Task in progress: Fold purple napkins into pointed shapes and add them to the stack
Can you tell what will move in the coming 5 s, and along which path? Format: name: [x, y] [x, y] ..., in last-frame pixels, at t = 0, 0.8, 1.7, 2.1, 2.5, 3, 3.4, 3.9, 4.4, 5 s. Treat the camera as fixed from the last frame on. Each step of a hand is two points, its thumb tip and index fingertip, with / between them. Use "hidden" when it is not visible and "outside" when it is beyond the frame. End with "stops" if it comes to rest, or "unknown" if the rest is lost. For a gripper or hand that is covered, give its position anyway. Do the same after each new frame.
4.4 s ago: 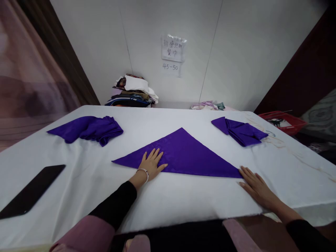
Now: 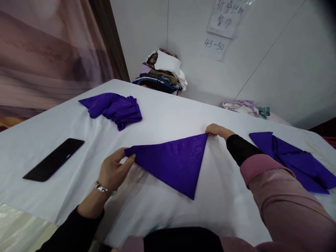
left hand: [135, 155]/[138, 152] [132, 155]/[133, 155] [131, 153]/[131, 154] [130, 157]/[130, 159] [128, 157]/[130, 160] [130, 151]/[128, 156] [128, 150]/[128, 157] [129, 152]/[127, 153] [129, 151]/[128, 152] [133, 155]/[130, 157]

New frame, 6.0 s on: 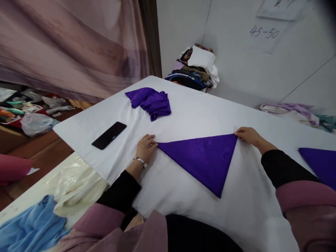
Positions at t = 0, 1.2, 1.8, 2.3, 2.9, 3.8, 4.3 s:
left hand: [157, 143]/[157, 145] [157, 144]/[164, 140] [158, 143]/[166, 139] [159, 143]/[166, 140] [159, 143]/[166, 141] [168, 151]/[176, 148] [164, 151]/[171, 148]
right hand: [234, 134]/[236, 135] [221, 142]/[228, 134] [216, 149]/[222, 138] [196, 182]/[200, 160] [180, 189]/[182, 164] stops

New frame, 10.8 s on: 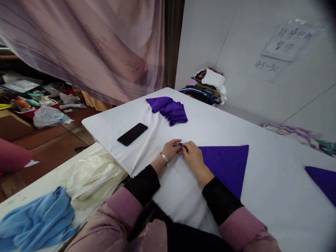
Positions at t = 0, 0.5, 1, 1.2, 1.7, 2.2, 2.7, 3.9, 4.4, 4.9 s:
purple triangular napkin: [225, 164] [225, 164] [225, 164] [225, 163] [225, 164] [225, 163] [225, 163] [222, 164] [229, 176] [232, 173]
left hand: [183, 147]/[182, 142] [184, 146]/[181, 143] [183, 144]/[181, 143] [182, 144]/[180, 143] [182, 143]/[180, 142] [181, 141]/[180, 142] [179, 144]/[179, 141] [176, 145]/[178, 140] [179, 170]/[183, 165] [180, 171]/[183, 166]
right hand: [184, 147]/[181, 147] [186, 146]/[183, 146] [185, 146]/[183, 146] [184, 147]/[181, 148] [184, 148]/[182, 148] [183, 149]/[181, 149] [184, 152]/[181, 151] [242, 205]/[234, 195] [271, 217]/[257, 206] [200, 167]/[196, 166]

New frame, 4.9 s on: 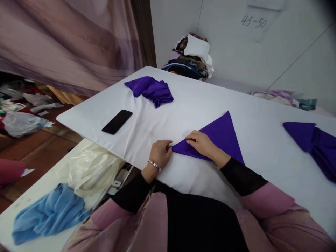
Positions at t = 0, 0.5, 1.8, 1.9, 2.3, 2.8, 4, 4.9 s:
right hand: [188, 141]/[184, 141] [184, 139]/[184, 142] [187, 135]/[186, 137] [188, 135]/[187, 138] [181, 141]/[182, 143] [189, 135]/[187, 138] [186, 138]/[184, 141] [176, 158]/[178, 153]

